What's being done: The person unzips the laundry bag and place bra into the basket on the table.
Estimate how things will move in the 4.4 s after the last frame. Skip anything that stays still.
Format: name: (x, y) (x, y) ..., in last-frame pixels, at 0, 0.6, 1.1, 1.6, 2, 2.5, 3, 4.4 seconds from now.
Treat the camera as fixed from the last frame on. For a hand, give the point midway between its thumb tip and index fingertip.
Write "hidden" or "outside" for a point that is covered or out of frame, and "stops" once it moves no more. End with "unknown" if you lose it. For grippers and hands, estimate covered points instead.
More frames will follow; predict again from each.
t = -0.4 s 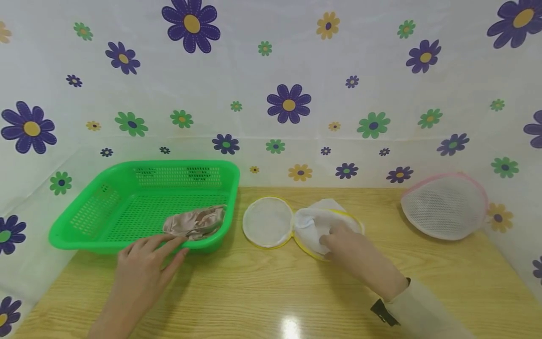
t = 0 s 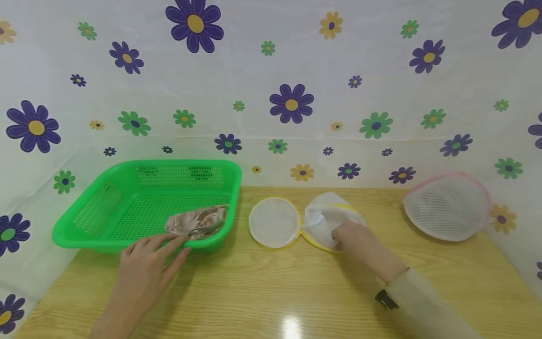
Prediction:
white mesh laundry bag with yellow trim: (313, 223) (319, 208) stops
white mesh laundry bag with pink zipper: (447, 207) (447, 207) (447, 207) (447, 207) (445, 207) (440, 216) (436, 228) (383, 265)
right hand: (322, 240) (327, 224) (330, 216) (392, 186) (431, 178) (426, 190) (419, 207) (363, 246)

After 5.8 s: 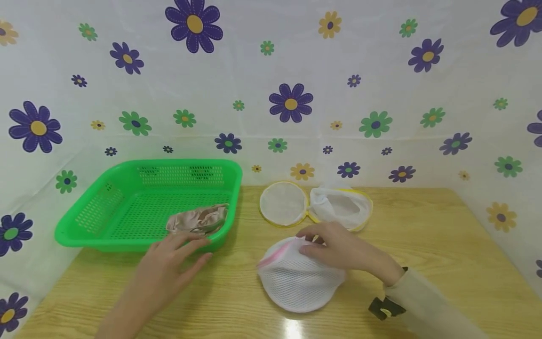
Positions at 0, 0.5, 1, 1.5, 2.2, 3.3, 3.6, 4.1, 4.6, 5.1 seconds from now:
white mesh laundry bag with pink zipper: (301, 274) (296, 260) (294, 254) (292, 252) (291, 254) stops
left hand: (208, 244) (263, 265) (291, 258) (292, 252) (295, 255) (302, 260) (301, 261) stops
right hand: (289, 239) (294, 222) (293, 221) (318, 232) (319, 269) (316, 275) (318, 273) stops

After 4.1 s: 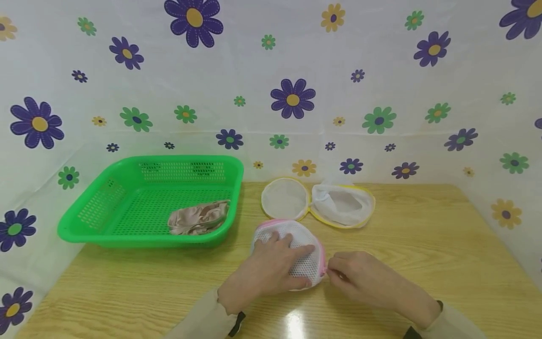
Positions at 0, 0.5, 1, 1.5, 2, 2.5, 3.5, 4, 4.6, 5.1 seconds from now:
left hand: (301, 258) (301, 259) (299, 261) (298, 262) (297, 265) (297, 265) (296, 266) (294, 267) stops
right hand: (319, 269) (319, 268) (319, 266) (320, 266) (319, 265) (318, 264) (320, 261) stops

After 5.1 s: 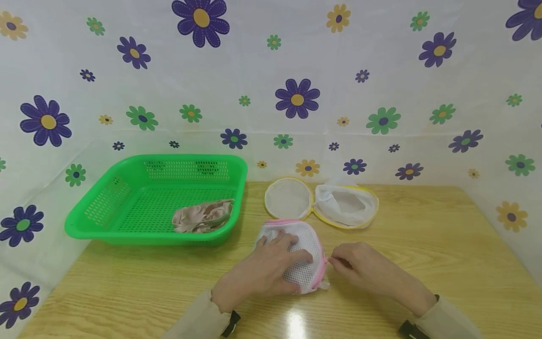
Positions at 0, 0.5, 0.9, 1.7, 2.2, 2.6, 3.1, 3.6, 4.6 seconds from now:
left hand: (295, 269) (295, 269) (295, 269) (289, 269) (294, 253) (294, 243) (295, 246) (295, 247) (302, 260)

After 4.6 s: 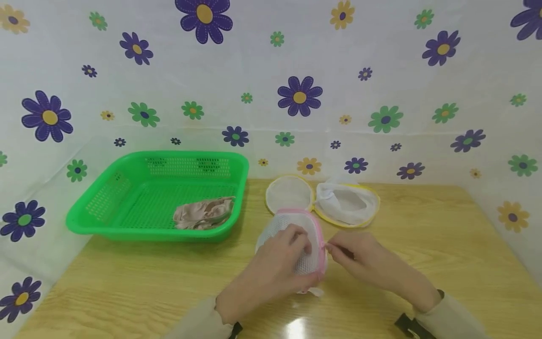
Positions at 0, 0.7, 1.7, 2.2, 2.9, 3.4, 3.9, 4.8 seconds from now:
white mesh laundry bag with pink zipper: (293, 250) (293, 248) (293, 249) (292, 248) (292, 248) (292, 249) (292, 249) (303, 244)
left hand: (303, 258) (293, 259) (287, 261) (285, 261) (283, 262) (281, 263) (280, 263) (294, 241)
right hand: (316, 248) (318, 253) (316, 252) (318, 251) (317, 250) (320, 247) (321, 246) (308, 241)

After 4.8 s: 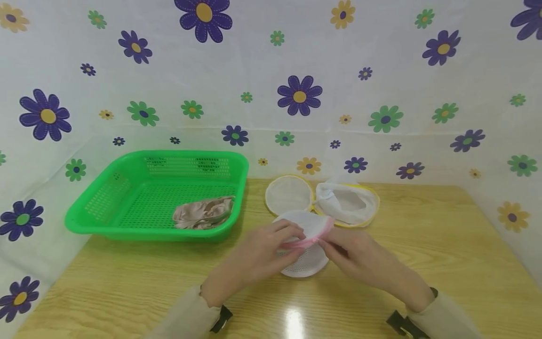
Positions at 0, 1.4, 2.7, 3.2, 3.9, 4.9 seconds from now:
left hand: (294, 241) (292, 249) (285, 245) (296, 233) (298, 227) (297, 225)
right hand: (307, 241) (318, 242) (319, 243) (315, 242) (319, 235) (324, 233)

